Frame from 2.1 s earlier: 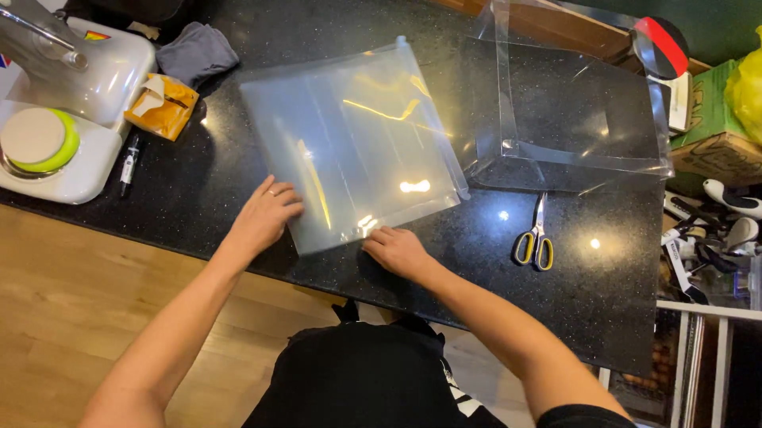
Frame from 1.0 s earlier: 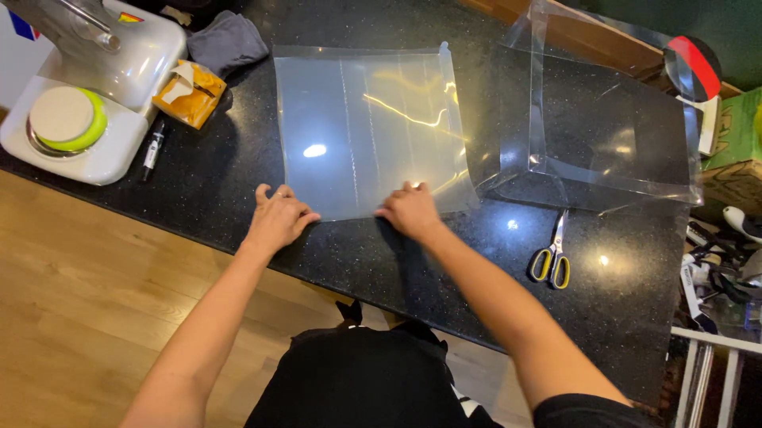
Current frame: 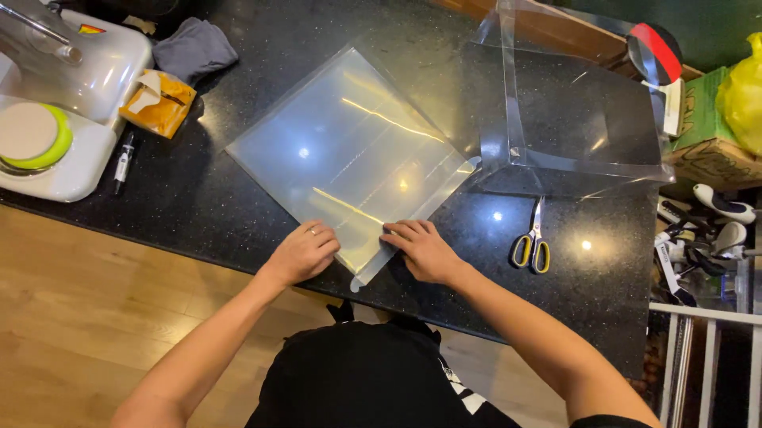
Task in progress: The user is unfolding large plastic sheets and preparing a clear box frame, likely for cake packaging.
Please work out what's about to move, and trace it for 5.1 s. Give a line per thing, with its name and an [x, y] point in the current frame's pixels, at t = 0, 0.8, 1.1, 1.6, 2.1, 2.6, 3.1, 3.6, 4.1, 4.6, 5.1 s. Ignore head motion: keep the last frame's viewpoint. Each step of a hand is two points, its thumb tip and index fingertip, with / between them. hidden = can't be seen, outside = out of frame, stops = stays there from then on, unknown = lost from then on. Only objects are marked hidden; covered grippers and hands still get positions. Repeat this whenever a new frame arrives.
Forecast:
clear plastic lid sheet with folded edges: [352, 164] [360, 155] [359, 154] [360, 158] [361, 159] [364, 156] [353, 152] [356, 161] [358, 181] [363, 193] [361, 190]
left hand: [332, 254]/[334, 246] [304, 243]/[300, 244] [297, 246]/[293, 246] [294, 252]/[291, 246] [281, 244]/[271, 245] [293, 253]/[291, 226] [295, 249]/[289, 248] [285, 260]/[284, 259] [263, 115]/[264, 91] [262, 114]/[259, 107] [264, 113]/[268, 111]
right hand: [401, 259]/[382, 241] [351, 239]/[358, 233] [418, 233]/[428, 225] [452, 234]/[457, 224] [458, 226]/[458, 230] [455, 230]/[466, 220] [456, 211]/[453, 197] [451, 228]/[453, 226] [441, 103]/[427, 90] [431, 96]/[432, 90] [427, 98]/[421, 94]

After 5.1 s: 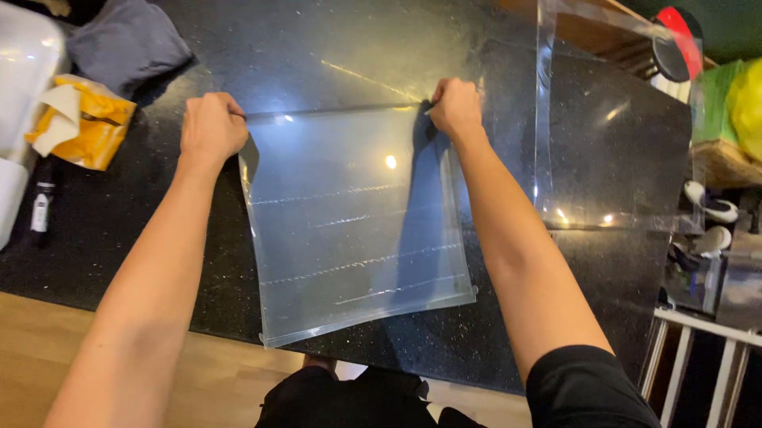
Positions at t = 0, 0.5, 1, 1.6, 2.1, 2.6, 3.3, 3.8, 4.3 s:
clear plastic lid sheet with folded edges: [355, 216] [361, 215] [369, 218] [474, 427] [455, 343] [422, 292] [448, 335] [452, 302] [442, 323]
left hand: [232, 117]/[239, 113] [285, 173]/[258, 149] [459, 330]/[462, 307] [695, 397]/[696, 398] [718, 330]/outside [671, 299]/[682, 298] [694, 308]/outside [697, 193]/[683, 186] [723, 158]/[718, 131]
right hand: [443, 106]/[437, 100] [466, 182]/[481, 171] [475, 284]/[476, 279] [723, 340]/[738, 328] [740, 280]/[742, 261] [667, 246]/[658, 225] [753, 243]/[743, 222] [758, 116]/[735, 72] [731, 176]/[683, 161]

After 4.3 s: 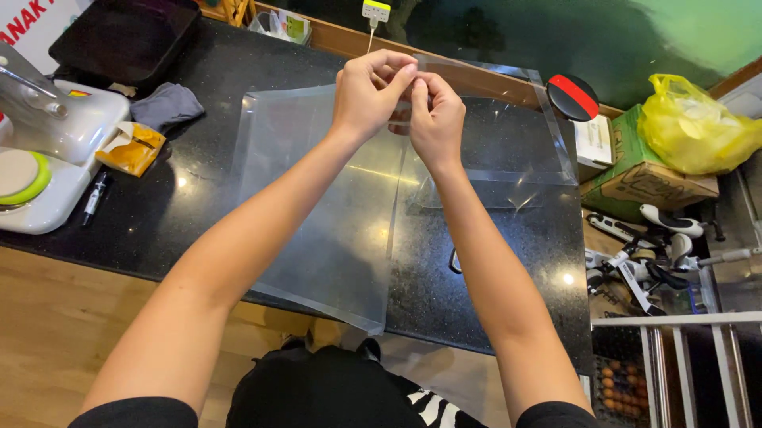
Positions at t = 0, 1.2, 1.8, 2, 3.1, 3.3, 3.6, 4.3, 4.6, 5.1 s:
clear plastic lid sheet with folded edges: [316, 202] [318, 204] [313, 187] [314, 188] [326, 216] [335, 195] [340, 151] [339, 213] [341, 211] [349, 213]
thin translucent protective film: hidden hidden hidden hidden [326, 216] [326, 192] [310, 139] [329, 194] [317, 184] [322, 182]
left hand: [413, 70]/[410, 61] [423, 99]/[430, 93] [421, 90]/[423, 106] [420, 99]/[423, 111] [407, 135]/[386, 135] [367, 141]/[360, 135] [319, 119]/[318, 120] [370, 181]/[373, 173] [352, 163]/[360, 164] [377, 171]/[371, 165]
right hand: [418, 76]/[402, 78] [430, 103]/[419, 102] [416, 122]/[420, 98] [418, 124]/[421, 100] [439, 128]/[435, 130] [455, 137]/[452, 144] [460, 166]/[456, 170] [411, 167]/[419, 161] [425, 164]/[429, 161] [467, 152]/[459, 151]

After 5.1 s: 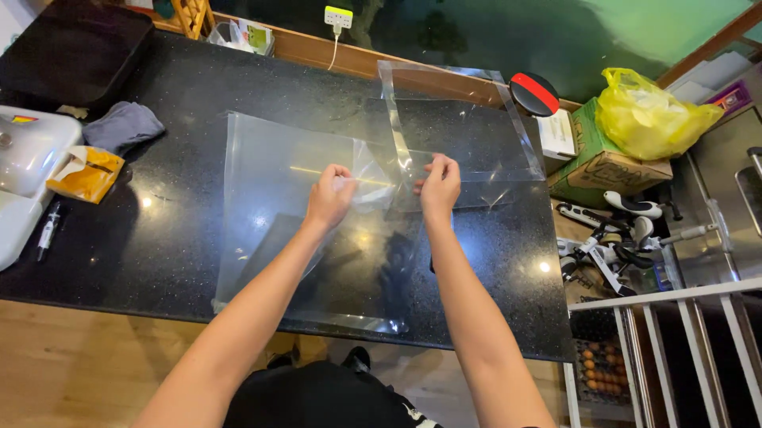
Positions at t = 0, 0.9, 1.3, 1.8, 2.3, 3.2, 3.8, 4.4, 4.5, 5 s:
clear plastic lid sheet with folded edges: [327, 226] [303, 172] [307, 183] [301, 181] [312, 209] [353, 232] [371, 236] [395, 217] [390, 215] [375, 172]
thin translucent protective film: [298, 196] [261, 136] [269, 133] [271, 112] [282, 134] [222, 126] [225, 119] [239, 210] [248, 220] [236, 257]
left hand: [353, 182]/[346, 176] [328, 106]/[325, 112] [347, 95]/[340, 96] [384, 115]/[361, 99] [357, 107]/[355, 107] [190, 107]/[183, 109] [230, 97]/[221, 88] [234, 187]/[224, 185] [249, 219]/[241, 198] [231, 259]/[242, 253]
right hand: [439, 158]/[432, 157] [414, 154]/[434, 124] [394, 107]/[400, 110] [405, 108]/[406, 113] [421, 122]/[403, 133] [482, 167]/[470, 166] [491, 145]/[479, 149] [509, 121]/[496, 126] [507, 119]/[494, 122] [518, 128]/[503, 122]

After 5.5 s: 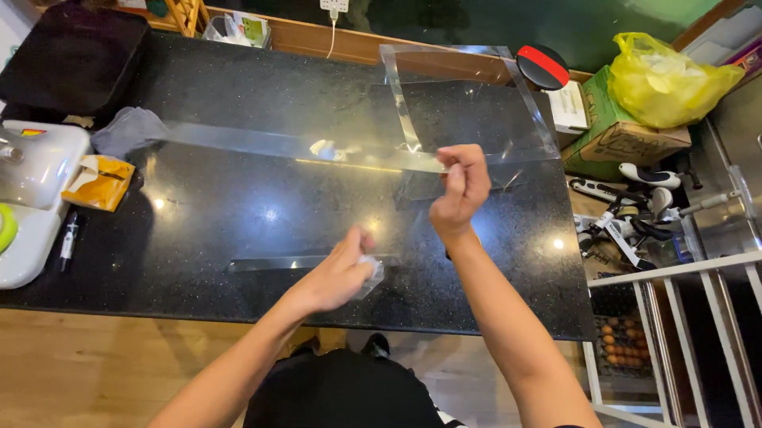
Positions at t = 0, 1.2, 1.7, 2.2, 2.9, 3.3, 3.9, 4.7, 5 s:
clear plastic lid sheet with folded edges: [310, 196] [307, 179] [303, 174] [302, 171] [260, 173] [309, 193] [296, 175] [312, 208] [305, 201]
thin translucent protective film: [370, 273] [431, 190] [442, 189] [403, 179] [291, 161] [324, 181] [373, 181] [373, 198] [368, 194]
left hand: [370, 265]/[367, 245] [431, 143]/[455, 155] [436, 144]/[445, 157] [386, 117]/[417, 151] [294, 123]/[290, 123] [344, 170]/[346, 160] [382, 174]/[392, 128] [399, 188]/[399, 136] [397, 186]/[396, 145]
right hand: [458, 164]/[445, 154] [451, 142]/[455, 141] [453, 145]/[465, 141] [445, 139]/[444, 142] [377, 209]/[382, 203] [378, 117]/[390, 101] [404, 118]/[399, 127] [414, 128]/[413, 130] [407, 127]/[411, 105]

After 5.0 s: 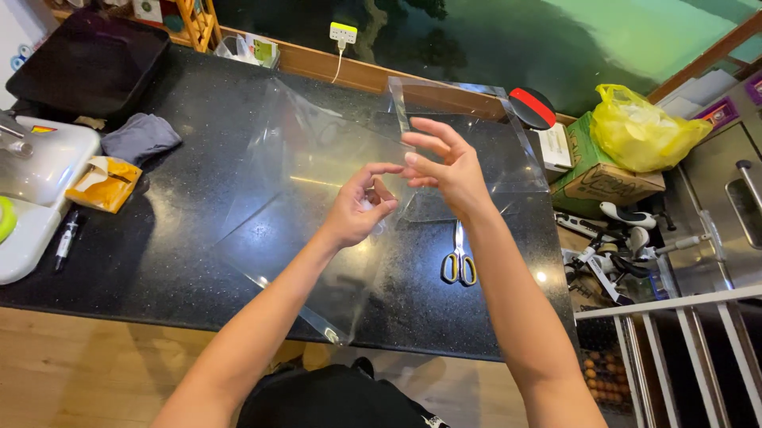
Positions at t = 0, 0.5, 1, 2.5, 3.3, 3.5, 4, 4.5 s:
clear plastic lid sheet with folded edges: [310, 214] [329, 151] [341, 179] [286, 155] [307, 154] [304, 163] [330, 164] [362, 182]
thin translucent protective film: [369, 212] [348, 178] [234, 158] [398, 201] [393, 184] [382, 179] [223, 194] [228, 181]
left hand: [397, 206]/[398, 169] [349, 160]/[343, 121] [150, 128]/[219, 120] [395, 153]/[411, 166] [388, 140]/[395, 150] [381, 134]/[385, 143] [222, 158]/[197, 154] [221, 142]/[218, 130]
right hand: [412, 153]/[415, 134] [426, 163]/[429, 153] [460, 169]/[472, 176] [409, 160]/[422, 160] [429, 154]/[441, 154] [442, 165]/[442, 193] [414, 126]/[398, 136] [379, 135]/[361, 145]

